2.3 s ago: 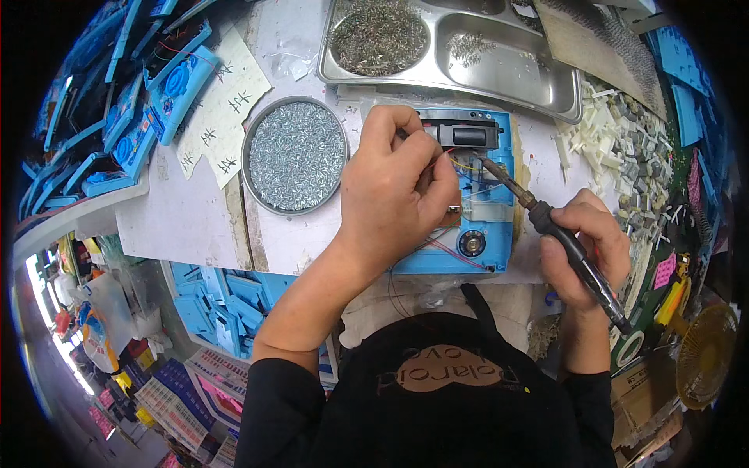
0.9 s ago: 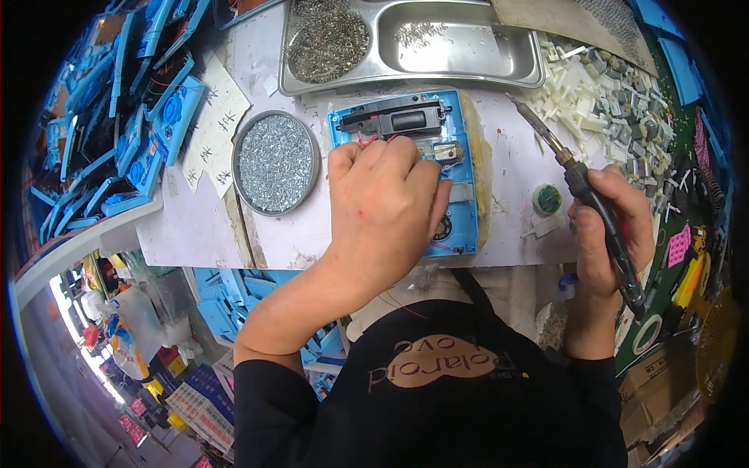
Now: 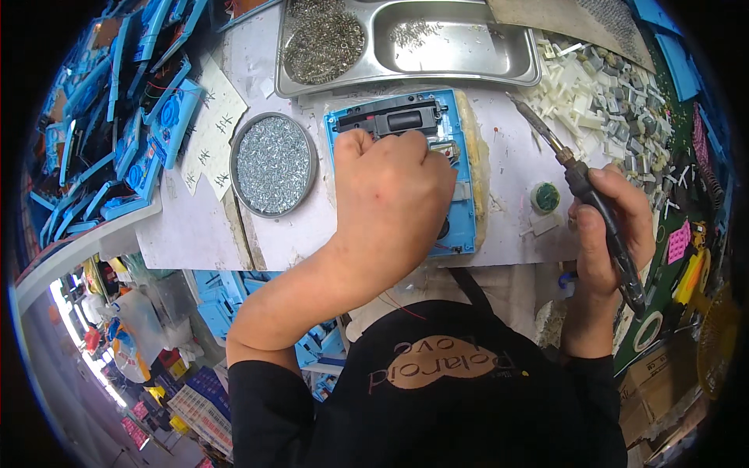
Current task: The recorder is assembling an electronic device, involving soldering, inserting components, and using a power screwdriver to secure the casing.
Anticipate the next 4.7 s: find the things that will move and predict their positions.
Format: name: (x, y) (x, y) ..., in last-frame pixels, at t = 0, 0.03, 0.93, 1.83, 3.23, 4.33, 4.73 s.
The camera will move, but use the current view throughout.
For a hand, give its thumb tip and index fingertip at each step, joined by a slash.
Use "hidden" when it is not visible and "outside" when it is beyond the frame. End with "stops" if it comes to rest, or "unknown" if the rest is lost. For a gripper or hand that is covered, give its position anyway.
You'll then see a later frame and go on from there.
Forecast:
black soldering iron: (585, 194) (586, 194) (486, 173) (562, 167) (535, 249) (547, 246) (540, 249)
left hand: (439, 179)/(432, 177) (437, 177)/(431, 176) (420, 192)/(419, 183) (424, 197)/(423, 189) (416, 212)/(419, 202) (412, 212)/(416, 201) (419, 216)/(422, 202)
right hand: (574, 213)/(592, 169) (575, 213)/(593, 169) (460, 187)/(453, 126) (525, 193)/(551, 138) (513, 251)/(507, 228) (531, 250)/(529, 222) (525, 254)/(524, 228)

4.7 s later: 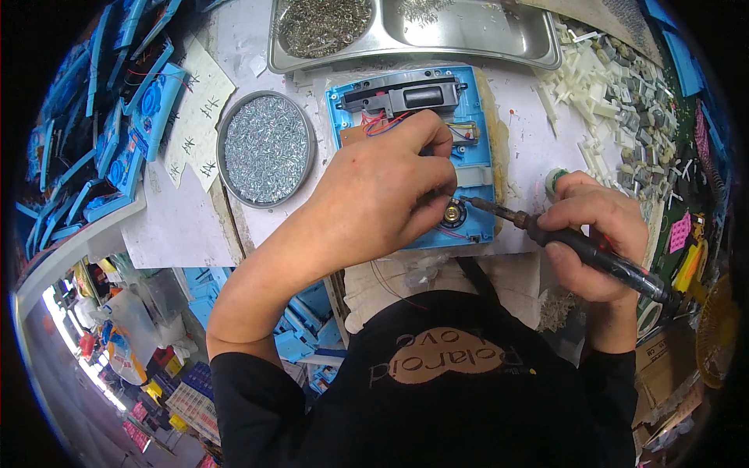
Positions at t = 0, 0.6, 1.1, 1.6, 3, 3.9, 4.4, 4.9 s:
black soldering iron: (565, 240) (560, 241) (560, 238) (583, 238) (725, 253) hidden hidden hidden
left hand: (432, 203)/(437, 187) (434, 202)/(439, 192) (434, 202)/(439, 192) (432, 202)/(439, 190) (400, 220)/(399, 213) (433, 168)/(445, 143) (434, 165)/(448, 133) (437, 162)/(451, 138)
right hand: (548, 245)/(550, 218) (540, 248)/(538, 222) (541, 243)/(541, 214) (566, 241)/(570, 210) (719, 220)/(721, 213) (476, 137)/(498, 135) (483, 148)/(486, 139) (468, 130)/(489, 116)

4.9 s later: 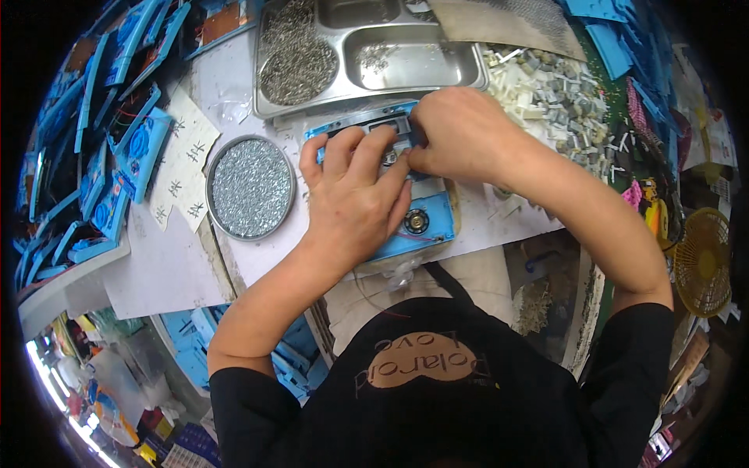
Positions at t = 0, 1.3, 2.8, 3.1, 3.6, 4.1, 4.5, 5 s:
blue plastic back cover: hidden hidden (641, 30) (594, 40) (358, 109) (392, 176) (378, 184) (385, 177)
left hand: (398, 184)/(407, 162) (384, 188)/(392, 160) (352, 127)/(342, 108) (382, 181)/(368, 141) (323, 135)/(313, 91) (367, 199)/(328, 146) (356, 223)/(312, 179) (329, 227)/(306, 190)
right hand: (419, 154)/(435, 140) (415, 154)/(425, 156) (663, 71)/(660, 68) (624, 73)/(617, 67) (469, 124)/(466, 52) (447, 201)/(446, 151) (432, 211)/(416, 159) (455, 215)/(421, 161)

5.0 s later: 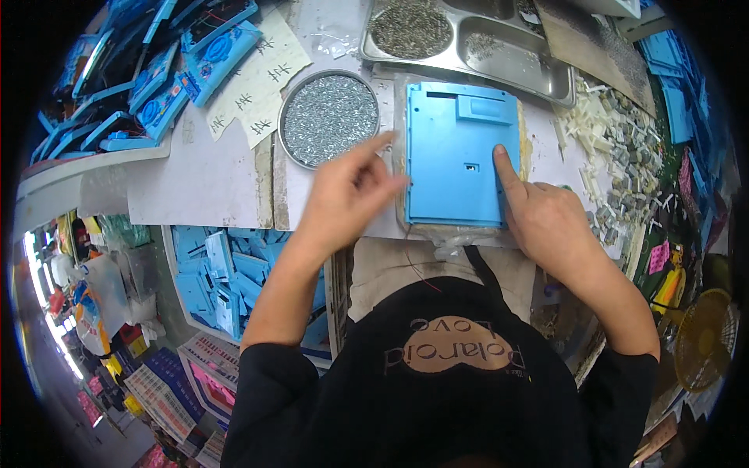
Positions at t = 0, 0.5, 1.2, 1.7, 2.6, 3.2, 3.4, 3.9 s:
left hand: (399, 181)/(386, 141) (327, 126)/(321, 126) (417, 116)/(414, 106) (413, 124)/(414, 112) (374, 144)/(377, 122) (330, 140)/(320, 130) (327, 142)/(318, 132) (323, 138)/(314, 127)
right hand: (515, 210)/(501, 150) (360, 115)/(359, 106) (515, 96)/(511, 88) (518, 102)/(512, 94) (514, 107)/(508, 95) (511, 171)/(518, 161) stops

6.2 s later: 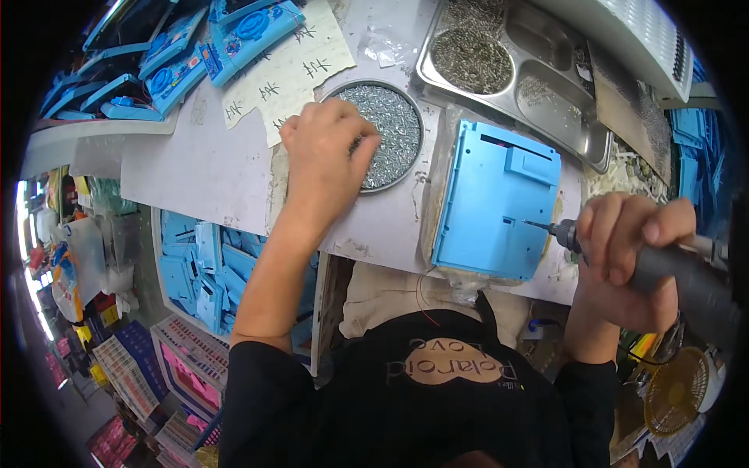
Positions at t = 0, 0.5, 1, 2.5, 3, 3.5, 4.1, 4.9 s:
gray power screwdriver: (665, 276) (637, 355) (620, 368) (664, 182) (675, 302) (660, 280) (666, 243) (616, 103)
left hand: (374, 144)/(367, 126) (355, 109)/(337, 106) (488, 249)/(500, 240) (487, 255)/(492, 246) (497, 237)/(507, 229) (472, 222)/(476, 215) (444, 192)/(441, 172) (402, 159)/(393, 156)
right hand: (658, 322)/(654, 235) (617, 379)/(621, 318) (555, 362)/(578, 332) (621, 158)/(616, 152) (658, 371)/(664, 277) (615, 350)/(614, 239) (642, 244)/(608, 161) (518, 69)/(516, 79)

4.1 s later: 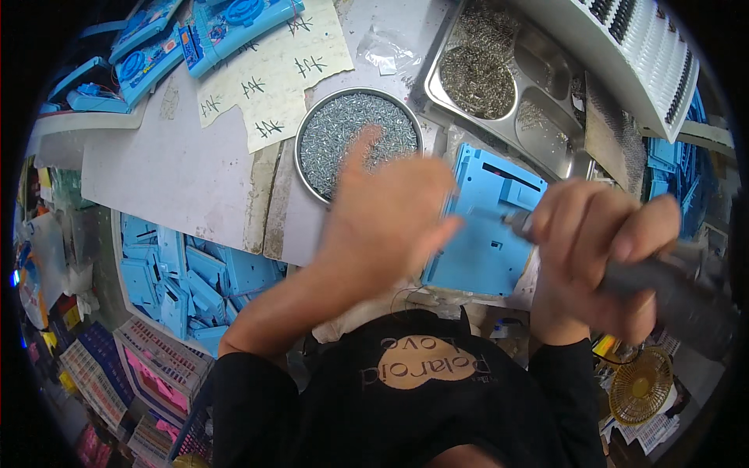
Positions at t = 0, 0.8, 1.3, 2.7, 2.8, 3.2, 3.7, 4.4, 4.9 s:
gray power screwdriver: (641, 281) (613, 148) (629, 225) (599, 360) (601, 378) (581, 394) (529, 398) (651, 298) (627, 323)
left hand: (437, 215)/(437, 196) (395, 177)/(386, 174) (428, 202)/(438, 196) (430, 266)/(428, 256) (434, 276)/(440, 264) (437, 293)/(446, 282) (433, 308)/(466, 250) (475, 261)/(502, 235) (482, 256)/(505, 219)
right hand: (636, 318)/(625, 249) (555, 129)/(544, 131) (595, 217)/(564, 174) (598, 404)/(592, 336) (590, 423)/(592, 360) (568, 437)/(568, 375) (436, 374)/(458, 340) (633, 285)/(631, 246) (599, 313)/(595, 283)

